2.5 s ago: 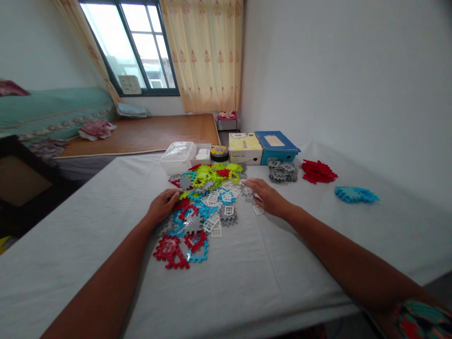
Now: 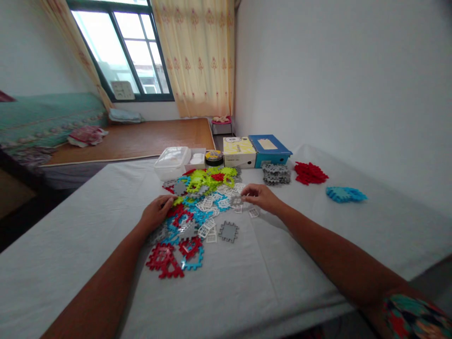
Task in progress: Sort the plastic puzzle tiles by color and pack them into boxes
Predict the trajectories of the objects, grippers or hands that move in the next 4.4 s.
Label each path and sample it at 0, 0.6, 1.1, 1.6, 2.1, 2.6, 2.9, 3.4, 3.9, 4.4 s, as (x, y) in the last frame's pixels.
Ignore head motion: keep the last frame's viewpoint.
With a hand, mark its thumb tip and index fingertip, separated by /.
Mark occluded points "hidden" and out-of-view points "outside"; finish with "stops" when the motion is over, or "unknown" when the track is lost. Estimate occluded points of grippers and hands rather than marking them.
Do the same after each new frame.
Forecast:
gray puzzle tile: (238, 201) (270, 177) hidden hidden hidden hidden hidden hidden hidden hidden
gray square puzzle tile: (228, 232) (228, 232) (225, 226) (271, 168) hidden hidden hidden hidden hidden hidden
white window-frame piece: (254, 213) (254, 213) (254, 213) (254, 213) (253, 212) (274, 201) (277, 202) (280, 205) stops
white window-frame piece: hidden hidden hidden (237, 207) (237, 207) (237, 207) (237, 207) (238, 206) (276, 198) (273, 200)
right hand: (243, 198)/(242, 196) (265, 177)/(263, 175) (233, 238)/(228, 229) (275, 170)/(275, 167) (255, 219)/(250, 209) (271, 199)/(273, 200) (259, 193)/(258, 194) (240, 210)/(240, 208) (276, 195)/(276, 198) (268, 187)/(268, 191)

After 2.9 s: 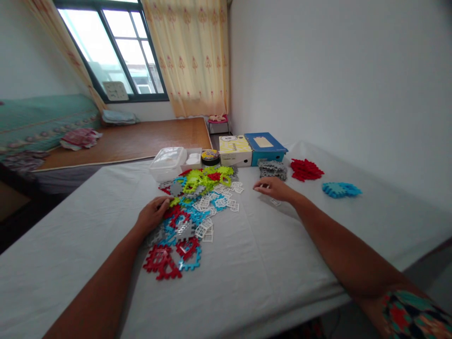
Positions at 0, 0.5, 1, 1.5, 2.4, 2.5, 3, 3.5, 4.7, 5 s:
white window-frame piece: (234, 206) (234, 206) (272, 195) (270, 198) hidden hidden hidden hidden hidden hidden
white window-frame piece: (239, 189) (239, 189) (239, 189) (239, 189) (243, 200) (243, 200) hidden hidden hidden hidden
white window-frame piece: hidden hidden hidden hidden (233, 205) (233, 205) (233, 205) (233, 205) (235, 206) (245, 199)
right hand: (255, 191)/(254, 193) (236, 210)/(236, 207) (272, 193)/(272, 196) (264, 185)/(265, 189) (242, 208)/(235, 202) (243, 205)/(237, 200) (253, 197)/(251, 196) (246, 216)/(240, 207) (235, 214)/(233, 212) (245, 202)/(242, 202)

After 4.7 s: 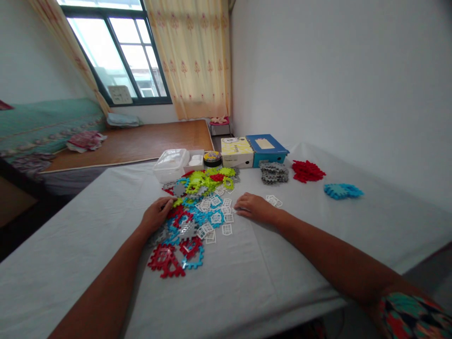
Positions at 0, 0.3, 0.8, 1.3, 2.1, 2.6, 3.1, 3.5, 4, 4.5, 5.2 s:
white window-frame piece: (237, 206) (246, 199) hidden hidden hidden hidden hidden hidden hidden hidden hidden
white window-frame piece: (228, 218) (228, 218) (228, 218) (234, 218) (242, 214) (244, 219) (244, 219) (243, 220) (243, 220) (244, 219) (243, 213)
white window-frame piece: hidden hidden hidden hidden hidden (246, 208) (264, 197) hidden hidden hidden hidden
right hand: (237, 214)/(235, 212) (247, 203)/(244, 202) (243, 209)/(236, 200) (233, 224)/(227, 222) (239, 217)/(236, 214) (245, 213)/(238, 211) (258, 202)/(258, 201) (239, 226)/(234, 221) (241, 217)/(235, 215) (245, 213)/(238, 210) (245, 218)/(237, 210)

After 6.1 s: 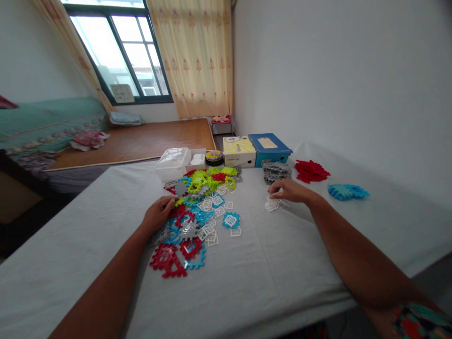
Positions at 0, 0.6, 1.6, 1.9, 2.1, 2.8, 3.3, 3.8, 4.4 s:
blue square puzzle tile: (232, 220) (232, 220) (235, 201) (236, 200) (234, 204) (232, 213) (235, 196) stops
white window-frame piece: hidden hidden hidden hidden hidden (231, 208) hidden hidden (240, 212)
right hand: (270, 198)/(272, 198) (236, 224)/(227, 213) (238, 201)/(239, 198) (242, 196)/(238, 194) (240, 202)/(234, 197) (238, 213)/(230, 203) (241, 198)/(239, 190) (233, 218)/(230, 215) (245, 216)/(239, 213)

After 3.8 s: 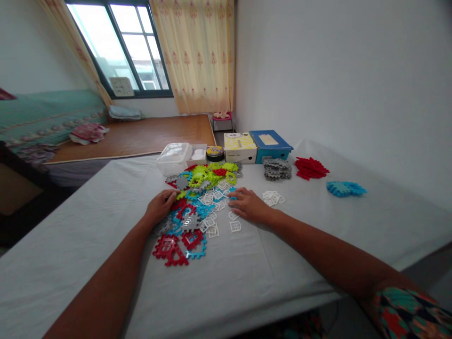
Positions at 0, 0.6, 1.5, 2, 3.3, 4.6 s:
white window-frame piece: (233, 216) (233, 216) (235, 215) (242, 216) hidden hidden
white window-frame piece: hidden (240, 206) (263, 191) hidden hidden hidden
right hand: (233, 212)/(230, 209) (244, 210)/(239, 207) (239, 224)/(229, 222) (242, 224)/(237, 218) (240, 230)/(233, 228) (235, 212)/(230, 211)

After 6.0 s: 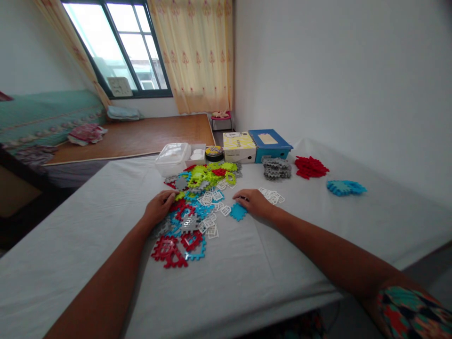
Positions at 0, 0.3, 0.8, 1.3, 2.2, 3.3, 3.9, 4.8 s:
blue square puzzle tile: (238, 212) (238, 212) (238, 212) (238, 212) (237, 210) (264, 185) (335, 184) hidden
white window-frame piece: (239, 200) (241, 199) (243, 201) (262, 200) hidden hidden hidden hidden
right hand: (238, 200)/(233, 200) (242, 199)/(237, 195) (244, 207)/(237, 201) (261, 191)/(259, 192) (231, 216)/(225, 210) (269, 194)/(264, 185) (329, 175)/(330, 173) (226, 219)/(226, 210)

